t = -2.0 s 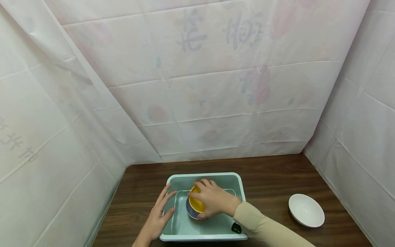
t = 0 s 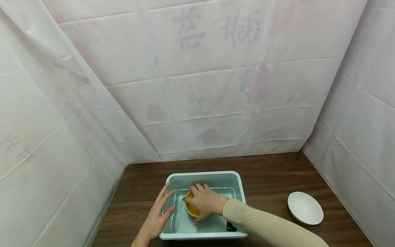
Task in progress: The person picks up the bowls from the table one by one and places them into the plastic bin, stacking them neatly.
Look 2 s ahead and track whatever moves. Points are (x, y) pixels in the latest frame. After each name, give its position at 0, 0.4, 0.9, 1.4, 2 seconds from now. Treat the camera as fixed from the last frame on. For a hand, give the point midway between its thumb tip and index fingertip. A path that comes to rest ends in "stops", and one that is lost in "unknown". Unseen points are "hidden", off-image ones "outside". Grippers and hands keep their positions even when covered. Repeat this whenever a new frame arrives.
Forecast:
right hand: (182, 214) (183, 213) (186, 204) (199, 185) unknown

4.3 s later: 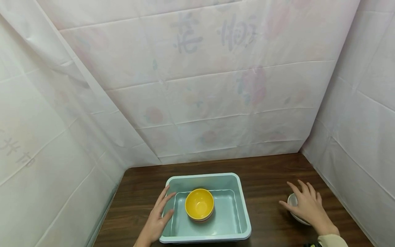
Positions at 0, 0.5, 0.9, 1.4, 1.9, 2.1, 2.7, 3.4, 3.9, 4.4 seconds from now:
white bowl: (304, 209) (304, 209) (304, 209) (304, 209) (303, 208) (302, 208) (301, 207) (300, 206) (299, 202) (297, 199)
right hand: (280, 193) (281, 196) (282, 198) (284, 201) (282, 202) (281, 202) (279, 201) (278, 200) (277, 197) (276, 194)

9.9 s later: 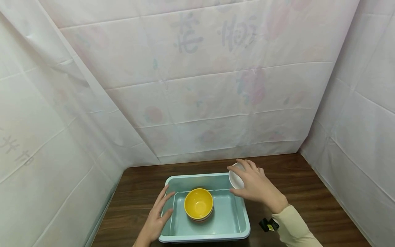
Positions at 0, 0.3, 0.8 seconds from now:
white bowl: (243, 178) (240, 177) (234, 178)
right hand: (224, 180) (220, 180) (214, 182)

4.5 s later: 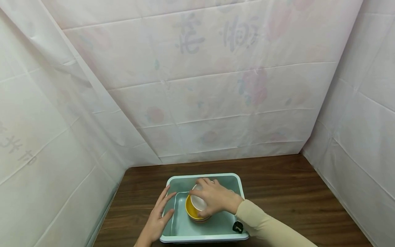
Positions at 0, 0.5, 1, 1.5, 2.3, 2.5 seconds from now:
white bowl: (204, 197) (202, 199) (201, 200) (200, 201) stops
right hand: (187, 205) (185, 208) (183, 209) (183, 210) (182, 215) (182, 214)

